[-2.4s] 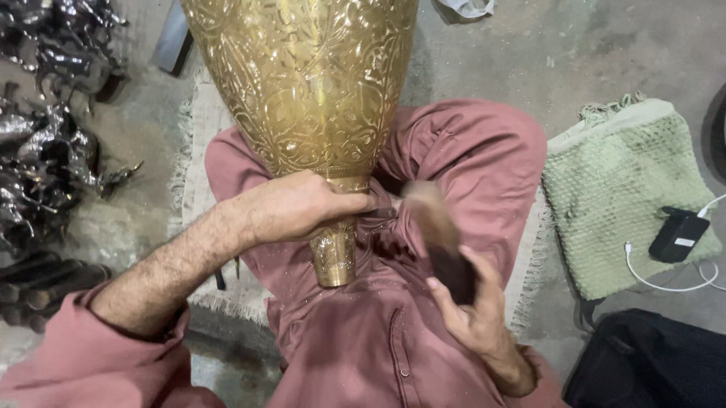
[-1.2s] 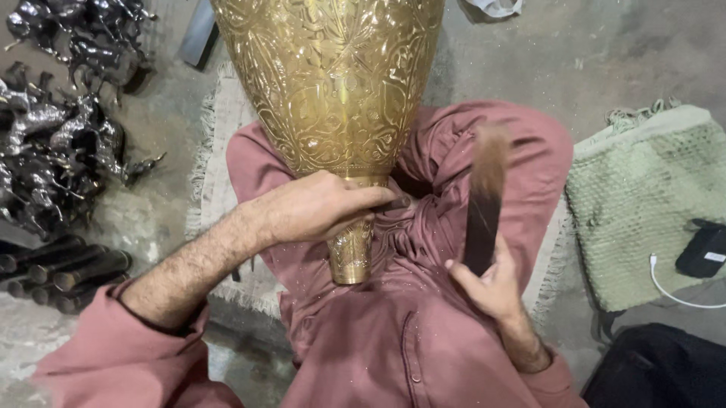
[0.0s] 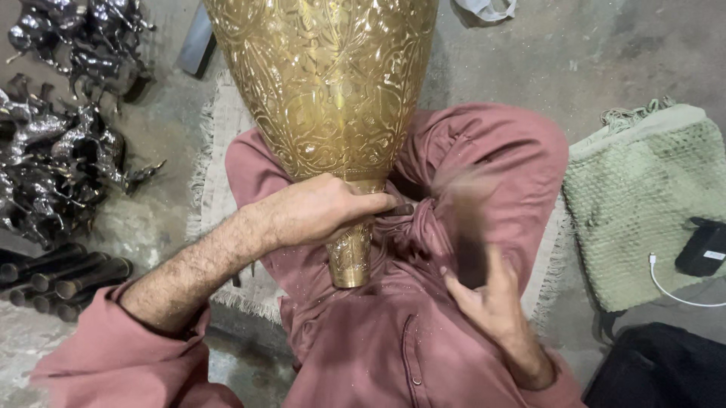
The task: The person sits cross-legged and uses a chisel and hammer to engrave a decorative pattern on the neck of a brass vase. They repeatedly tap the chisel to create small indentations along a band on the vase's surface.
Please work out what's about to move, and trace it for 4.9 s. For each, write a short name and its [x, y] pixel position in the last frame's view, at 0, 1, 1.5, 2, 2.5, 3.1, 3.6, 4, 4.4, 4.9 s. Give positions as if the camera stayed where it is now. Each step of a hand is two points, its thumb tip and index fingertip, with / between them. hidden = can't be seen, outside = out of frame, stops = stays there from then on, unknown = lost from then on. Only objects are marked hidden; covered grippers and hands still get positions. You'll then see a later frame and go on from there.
small metal chisel: [392, 210] [393, 213] [391, 208] [391, 208] [394, 208] [372, 202] [322, 185] [344, 194] [335, 206] hidden
flat wooden mallet stick: [468, 232] [469, 235] [468, 224] [451, 221] [483, 230] [484, 239] [493, 201] [477, 200] [449, 178] [416, 171]
left hand: [359, 218]/[392, 205] [358, 218]/[391, 207] [362, 220]/[389, 203] [362, 219]/[387, 204] [357, 216]/[391, 203] [359, 213]/[390, 195] [330, 208]/[328, 177] [342, 217]/[345, 185] [348, 215]/[342, 191] [348, 220]/[348, 191]
right hand: [446, 271]/[467, 252] [446, 271]/[465, 252] [448, 269]/[469, 251] [455, 266]/[477, 240] [454, 269]/[476, 243] [455, 264]/[479, 243] [464, 244]/[483, 224] [457, 246]/[481, 213] [485, 209]/[489, 177] [478, 173]/[465, 139]

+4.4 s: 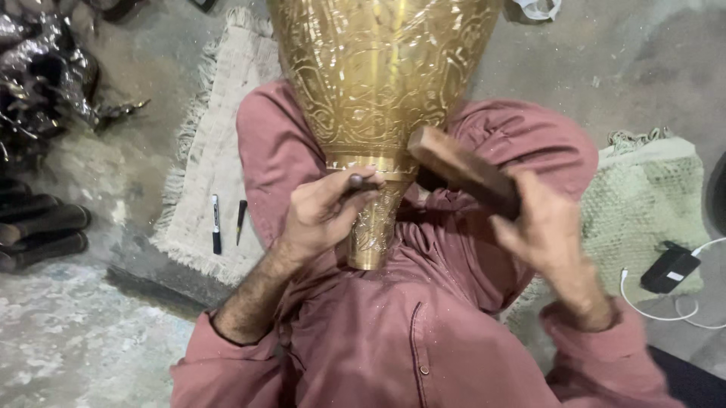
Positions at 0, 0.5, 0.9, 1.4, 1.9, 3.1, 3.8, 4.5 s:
small metal chisel: [361, 182] hidden hidden hidden [372, 185] hidden [381, 163] [378, 167]
flat wooden mallet stick: [468, 172] [465, 159] [441, 166] [429, 195] [468, 124] [444, 145] [519, 89] [498, 102]
left hand: [371, 194]/[372, 168] [368, 200]/[379, 169] [368, 207]/[370, 173] [377, 212]/[372, 194] [374, 202]/[370, 171] [384, 190]/[374, 161] stops
right hand: [498, 209]/[510, 178] [532, 171]/[534, 133] [519, 148]/[517, 123] [496, 158]/[494, 132] [511, 139]/[524, 107] [527, 124]/[509, 96] [529, 113]/[529, 86] [509, 107]/[507, 94]

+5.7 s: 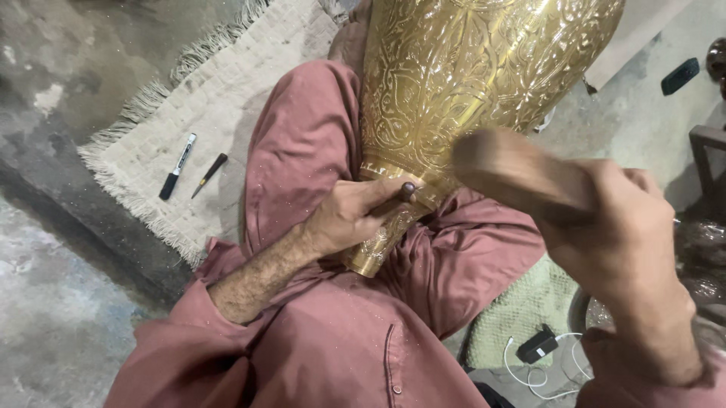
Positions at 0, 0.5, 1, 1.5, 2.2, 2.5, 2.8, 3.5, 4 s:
small metal chisel: [407, 190] [399, 186] [365, 159] [439, 212] [434, 214] [438, 217] [434, 219] stops
flat wooden mallet stick: [530, 178] [500, 184] [527, 284] [426, 231] [445, 217] [477, 236] [476, 251] [478, 256] [432, 240]
left hand: [393, 213]/[406, 183] [393, 210]/[401, 183] [375, 182]/[381, 164] [416, 222]/[450, 207] [414, 222]/[443, 211] [408, 214]/[441, 209] [406, 216]/[435, 213] [409, 224]/[443, 219] [409, 220]/[436, 218]
right hand: [546, 201]/[557, 174] [548, 194]/[549, 175] [475, 262]/[493, 257] [402, 278]/[427, 260] [433, 270]/[469, 255] [438, 275]/[467, 262] [412, 278]/[438, 267] [422, 279]/[459, 273] [403, 281]/[431, 268]

